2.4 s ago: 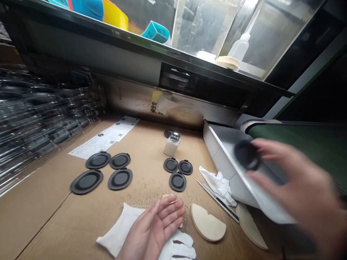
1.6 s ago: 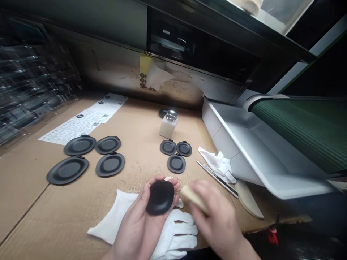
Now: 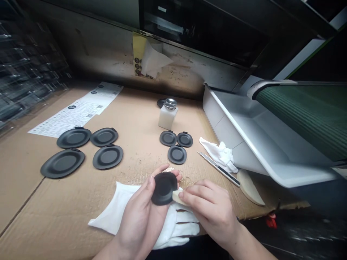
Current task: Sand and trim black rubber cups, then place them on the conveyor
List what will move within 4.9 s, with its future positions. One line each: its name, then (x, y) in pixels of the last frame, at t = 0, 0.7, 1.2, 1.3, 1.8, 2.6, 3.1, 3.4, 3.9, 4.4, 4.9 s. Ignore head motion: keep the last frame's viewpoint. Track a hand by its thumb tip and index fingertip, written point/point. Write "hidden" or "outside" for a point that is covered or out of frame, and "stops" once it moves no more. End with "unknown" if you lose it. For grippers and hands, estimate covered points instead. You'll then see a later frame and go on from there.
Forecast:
cream notched half-round sanding pad: (181, 198) (157, 195) (182, 200) (182, 189) (177, 185) (206, 167) (208, 195) stops
silver and black utility knife: (220, 169) (220, 169) (220, 169) (220, 169) (220, 169) (220, 169) (213, 163) (217, 164) (167, 188) (165, 187) (164, 189)
left hand: (153, 175)/(167, 167) (149, 174)/(168, 172) (148, 172)/(169, 169) (149, 173)/(169, 168) (153, 174)/(172, 172) (151, 173)/(169, 167) (151, 174)/(163, 162) (153, 175)/(166, 166) (147, 174)/(157, 164) stops
right hand: (186, 202)/(177, 199) (163, 195)/(156, 190) (183, 202)/(174, 199) (181, 194)/(175, 185) (182, 191)/(174, 183) (203, 171)/(200, 162) (212, 164)/(213, 163) (216, 168)/(213, 161) (175, 196)/(168, 179) (173, 195)/(166, 179) (173, 197)/(165, 182)

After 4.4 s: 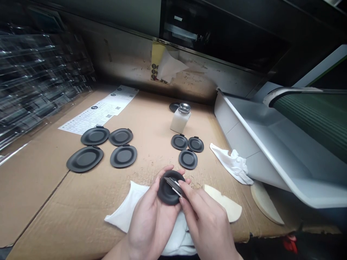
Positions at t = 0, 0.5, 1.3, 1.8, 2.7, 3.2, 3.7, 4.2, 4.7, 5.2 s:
round black rubber cup: (171, 188) (172, 188) (177, 198) (182, 206) hidden hidden hidden (181, 198) (183, 202) (179, 197)
silver and black utility knife: (179, 191) (178, 192) (220, 174) (226, 174) stops
crumpled white wiping cloth: (233, 163) (233, 163) (233, 163) (220, 153) (200, 117) (196, 114) (174, 178) (190, 174) (181, 177) (219, 150)
left hand: (162, 177)/(170, 168) (163, 175)/(172, 169) (165, 178)/(184, 176) (171, 181)/(195, 185) unknown
right hand: (187, 200)/(179, 182) (187, 202)/(178, 185) (223, 175)/(217, 166) (209, 153)/(205, 152) (191, 101)/(189, 104) (186, 102)/(186, 103) (178, 179)/(177, 182) (194, 177)/(196, 182) (182, 181)/(186, 185) (223, 152)/(223, 155)

